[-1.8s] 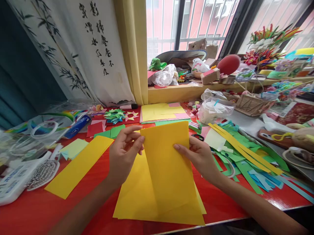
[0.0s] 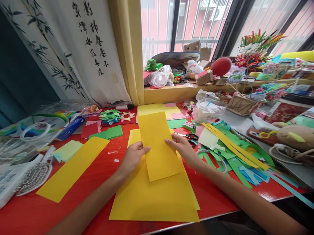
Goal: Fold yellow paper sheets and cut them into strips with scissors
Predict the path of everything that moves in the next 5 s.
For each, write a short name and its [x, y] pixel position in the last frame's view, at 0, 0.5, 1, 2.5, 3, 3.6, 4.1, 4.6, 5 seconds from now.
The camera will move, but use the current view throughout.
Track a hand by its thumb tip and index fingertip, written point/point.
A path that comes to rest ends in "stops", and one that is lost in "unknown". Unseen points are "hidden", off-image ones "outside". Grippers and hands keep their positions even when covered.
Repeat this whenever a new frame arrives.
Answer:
yellow rectangular paper sheet: [158, 146] [154, 137] [149, 136] [122, 110] stops
black-handled scissors: [189, 138] [186, 137] [184, 137] [166, 146] [165, 146] [164, 146] stops
left hand: [152, 146]/[153, 143] [149, 144]/[150, 141] [146, 143]/[146, 141] [127, 128]/[126, 121] stops
right hand: [168, 139]/[163, 138] [175, 134]/[172, 135] [188, 141]/[185, 137] [164, 146]/[159, 148] [165, 147]/[159, 148] [164, 147]/[159, 148] [163, 148]/[158, 149] stops

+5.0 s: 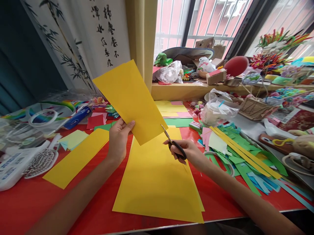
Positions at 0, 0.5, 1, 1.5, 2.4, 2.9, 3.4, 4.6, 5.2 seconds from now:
yellow rectangular paper sheet: [131, 102] [135, 105] [139, 108] [140, 108] [143, 111] [145, 113] [145, 113] [151, 118] [153, 121]
left hand: [135, 121]/[135, 114] [138, 122]/[138, 118] [140, 124]/[142, 118] [141, 123]/[142, 119] [143, 125]/[144, 120] [145, 127]/[146, 120] [145, 126]/[146, 121] [149, 130]/[151, 125] [151, 132]/[153, 129]
right hand: [170, 146]/[165, 146] [170, 146]/[165, 149] [171, 145]/[166, 148] [172, 146]/[168, 149] [171, 146]/[175, 155] [172, 145]/[176, 155] [171, 146]/[176, 155] [174, 143]/[176, 153] [174, 143]/[178, 152]

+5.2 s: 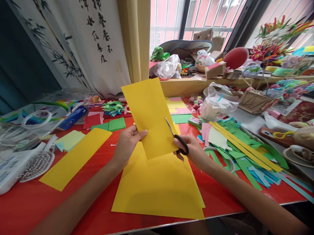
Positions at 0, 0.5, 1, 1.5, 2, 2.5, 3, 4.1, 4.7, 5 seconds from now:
yellow rectangular paper sheet: [150, 118] [150, 120] [153, 122] [153, 122] [156, 125] [156, 126] [157, 127] [159, 128] [161, 131] [161, 131]
left hand: [148, 130]/[150, 126] [148, 130]/[150, 126] [151, 132]/[153, 128] [151, 132]/[152, 128] [153, 134]/[155, 131] [154, 134]/[155, 130] [154, 135]/[155, 132] [156, 137]/[157, 134] stops
right hand: [173, 140]/[177, 149] [172, 140]/[175, 149] [174, 139]/[180, 150] [173, 140]/[177, 149] [175, 137]/[182, 147] [174, 138]/[178, 148] [175, 136]/[181, 147] stops

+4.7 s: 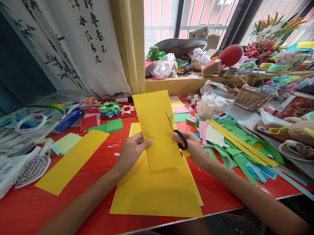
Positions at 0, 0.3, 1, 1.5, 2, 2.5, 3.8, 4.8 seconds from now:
yellow rectangular paper sheet: [158, 131] [158, 130] [159, 133] [160, 135] [160, 135] [163, 139] [165, 144] [166, 146]
left hand: [154, 139]/[155, 135] [153, 139]/[155, 135] [155, 141]/[157, 134] [158, 143]/[160, 137] [157, 143]/[159, 137] [160, 147]/[162, 141] [160, 151]/[160, 155] [161, 153]/[164, 155]
right hand: [173, 134]/[176, 144] [172, 135]/[175, 145] [174, 134]/[177, 144] [175, 133]/[179, 143] [175, 133]/[176, 143] [176, 131]/[178, 141] [176, 131]/[180, 141] [177, 131]/[182, 140]

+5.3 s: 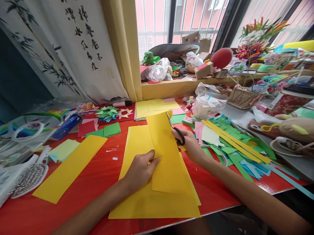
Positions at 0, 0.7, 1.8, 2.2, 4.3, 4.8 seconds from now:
yellow rectangular paper sheet: [164, 151] [165, 153] [158, 143] stops
black-handled scissors: [175, 130] [175, 130] [189, 122] [200, 111] [237, 108] [242, 104]
narrow yellow paper strip: hidden hidden [190, 117] [197, 105] [242, 129] [212, 133]
left hand: [160, 158]/[160, 164] [160, 160]/[156, 168] [155, 149]/[157, 143] stops
right hand: [173, 131]/[175, 141] [174, 131]/[177, 141] [192, 123]/[192, 112] [199, 117]/[201, 103] [228, 108]/[227, 100] [238, 102]/[245, 87]

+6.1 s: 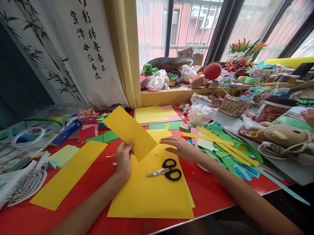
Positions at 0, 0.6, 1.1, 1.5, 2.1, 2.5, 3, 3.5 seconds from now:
yellow rectangular paper sheet: [130, 133] [134, 134] [144, 138] [155, 141] [159, 146] [165, 148] [157, 156] [156, 155]
second yellow rectangular paper sheet: hidden hidden hidden hidden [147, 159] [135, 149] [123, 155] [123, 155]
second narrow yellow paper strip: [163, 138] [164, 139] [216, 138] hidden hidden hidden hidden hidden
left hand: [134, 141]/[133, 139] [137, 142]/[136, 139] [144, 144]/[143, 143] [151, 149]/[152, 144] [146, 146]/[144, 142] [133, 139]/[127, 133] [146, 146]/[144, 138] [144, 145]/[141, 138]
right hand: [166, 152]/[158, 146] [166, 144]/[161, 144] [216, 121]/[211, 118] [171, 135]/[165, 133] [168, 140]/[164, 145] [170, 138]/[164, 138] [169, 139]/[161, 138] [169, 140]/[161, 137]

